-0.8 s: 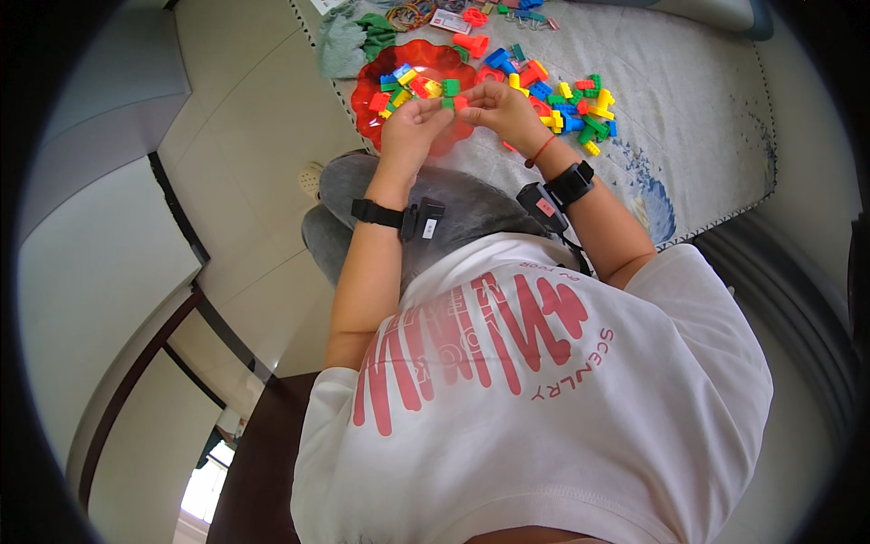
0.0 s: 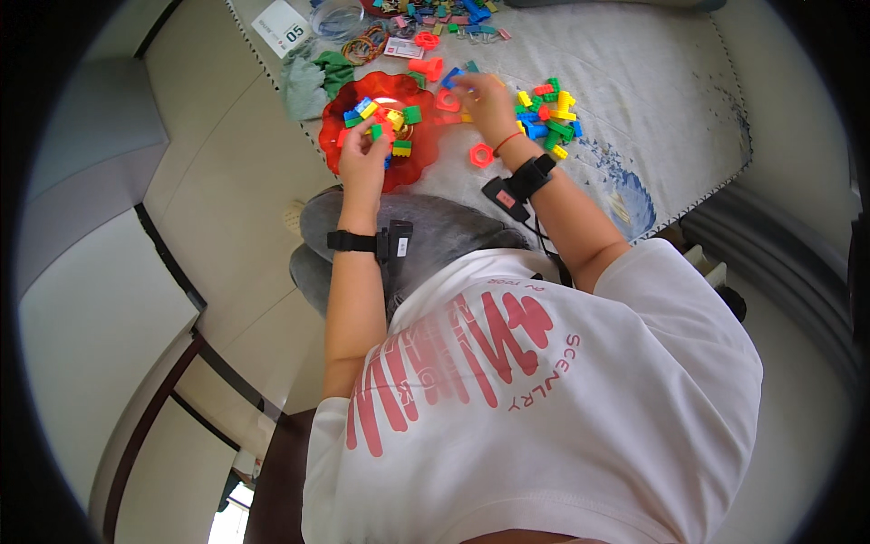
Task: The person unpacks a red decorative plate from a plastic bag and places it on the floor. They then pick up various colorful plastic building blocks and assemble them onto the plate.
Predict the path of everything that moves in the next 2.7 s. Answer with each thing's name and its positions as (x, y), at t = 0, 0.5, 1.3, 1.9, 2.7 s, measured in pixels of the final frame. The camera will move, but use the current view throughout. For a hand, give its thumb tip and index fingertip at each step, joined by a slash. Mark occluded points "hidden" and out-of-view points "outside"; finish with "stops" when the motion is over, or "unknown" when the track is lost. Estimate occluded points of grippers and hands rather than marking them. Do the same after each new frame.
green building block: (377, 132) (347, 128) stops
red building block: (387, 129) (350, 120) stops
yellow building block: hidden (394, 122) (428, 137) (416, 134) (410, 133)
blue building block: hidden hidden hidden (463, 100) (422, 130)
left hand: (386, 137)/(374, 121) (396, 140)/(390, 127) (433, 144)/(430, 128) (426, 142)/(419, 124) (411, 137)/(406, 126)
right hand: (457, 95)/(457, 80) (496, 84)/(501, 66) (500, 107)/(501, 90) (468, 109)/(461, 91) (427, 136)/(424, 129)

